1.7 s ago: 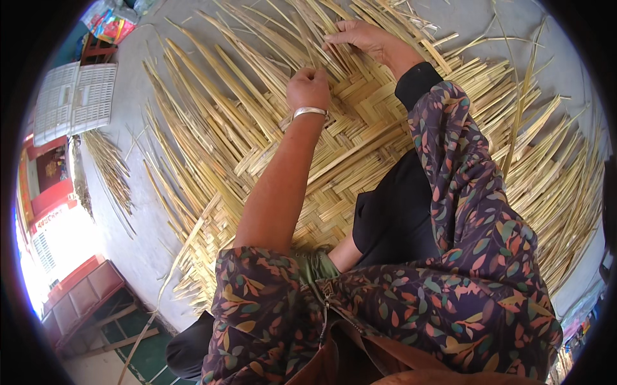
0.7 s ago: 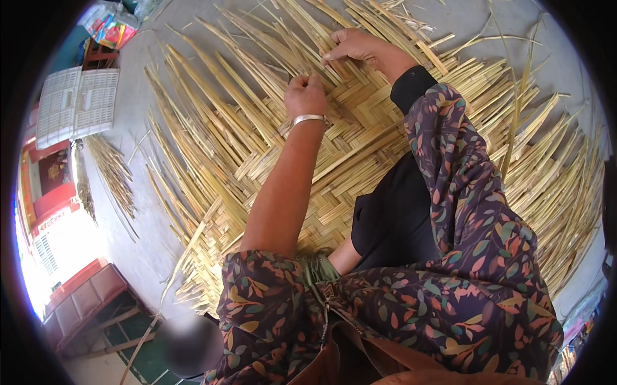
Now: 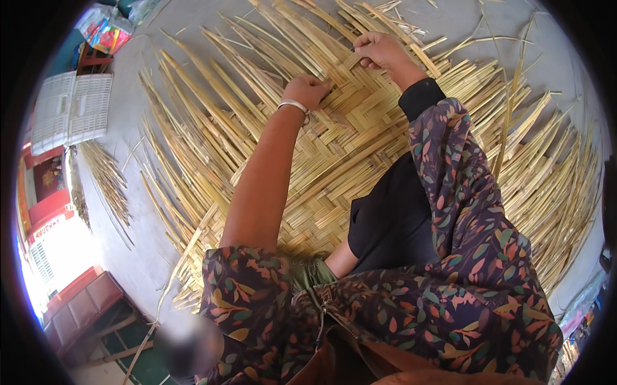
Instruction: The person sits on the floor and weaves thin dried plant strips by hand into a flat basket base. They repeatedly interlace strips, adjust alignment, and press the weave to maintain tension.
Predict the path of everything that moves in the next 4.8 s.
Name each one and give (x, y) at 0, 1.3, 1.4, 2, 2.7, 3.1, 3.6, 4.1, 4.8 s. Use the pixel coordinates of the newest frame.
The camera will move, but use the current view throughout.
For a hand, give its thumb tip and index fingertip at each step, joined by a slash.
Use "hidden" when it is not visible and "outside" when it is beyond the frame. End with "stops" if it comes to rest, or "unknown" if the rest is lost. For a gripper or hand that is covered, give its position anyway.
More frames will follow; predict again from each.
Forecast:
short dried reed strip: (345, 66) (326, 52) (326, 50) (319, 50) (344, 59) (356, 62) (360, 68) (359, 66) (360, 73)
left hand: (330, 86)/(323, 90) (319, 89)/(316, 94) (318, 87)/(316, 92) (315, 86)/(315, 90) (328, 91)/(325, 87) (331, 85)/(330, 84) (334, 88)/(331, 85) (336, 88)/(333, 85) (267, 102)/(268, 96)
right hand: (355, 48)/(353, 45) (348, 27)/(355, 29) (349, 26)/(355, 27) (346, 24)/(349, 24) (350, 22)/(352, 19) (354, 33)/(360, 20) (362, 38)/(369, 24) (365, 46)/(370, 27) (379, 55)/(381, 34)

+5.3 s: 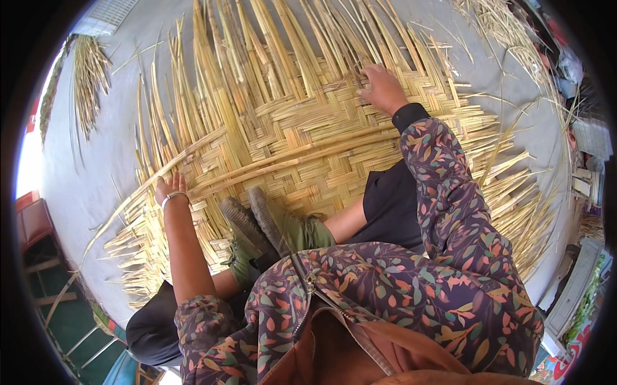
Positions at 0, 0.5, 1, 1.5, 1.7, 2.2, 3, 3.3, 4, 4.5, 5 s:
long dried reed strip: (169, 167) (156, 169) (142, 176) (113, 199) (101, 211) (71, 211) (108, 175) (95, 210) (145, 190) (134, 165) (167, 140)
left hand: (157, 176)/(163, 178) (166, 160)/(165, 165) (138, 179)/(138, 178) (93, 215)/(92, 211) (66, 216)/(68, 209) (73, 184)/(84, 169) (112, 206)/(113, 195) (100, 210)/(109, 201) (150, 197)/(156, 184) (82, 191)/(84, 183) (139, 158)/(144, 152)
right hand: (361, 90)/(363, 73) (371, 88)/(371, 73) (381, 71)/(380, 58) (329, 67)/(329, 53) (198, 79)/(197, 68) (38, 260)/(38, 225) unknown

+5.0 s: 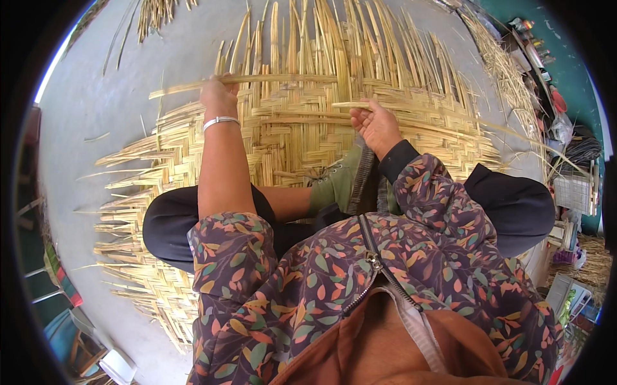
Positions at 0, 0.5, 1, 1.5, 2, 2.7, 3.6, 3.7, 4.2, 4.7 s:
long dried reed strip: (246, 79) (248, 89) (276, 63) (311, 39) (322, 43) (329, 42) (257, 46) (240, 64) (236, 90) (237, 68)
left hand: (211, 76)/(219, 75) (204, 83)/(222, 82) (266, 56)/(264, 62) (293, 72)/(286, 70) (311, 68)/(299, 67) (321, 71)/(309, 70) (289, 54)/(287, 49) (277, 65)/(276, 61) (244, 89)/(242, 83) (246, 72)/(247, 68)
right hand: (374, 98)/(363, 101) (322, 87)/(325, 85) (319, 80)/(328, 81) (324, 73)/(332, 76) (328, 73)/(333, 75) (330, 74)/(333, 77) (331, 84)/(327, 78) (330, 83)/(328, 79) (318, 80)/(320, 75) (289, 79)/(299, 79)

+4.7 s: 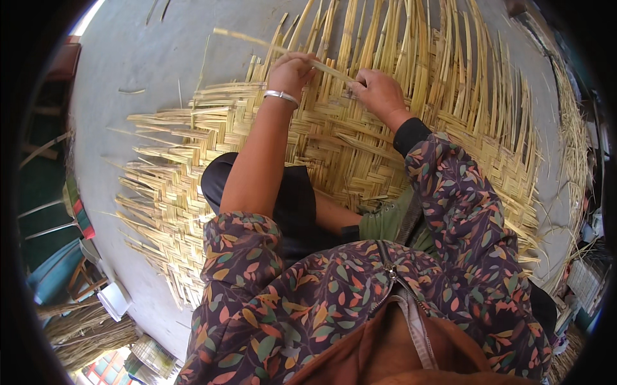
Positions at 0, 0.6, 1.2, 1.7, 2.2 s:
long dried reed strip: (294, 55) (367, 39) (374, 36) stops
left hand: (304, 62)/(306, 56) (361, 63)/(347, 62) (361, 61)/(351, 61) (364, 59)/(357, 58) (353, 52)/(357, 49)
right hand: (352, 84)/(363, 86) (366, 80)/(372, 84) (368, 80)/(374, 85) (367, 80)/(373, 85) (364, 83)/(366, 81)

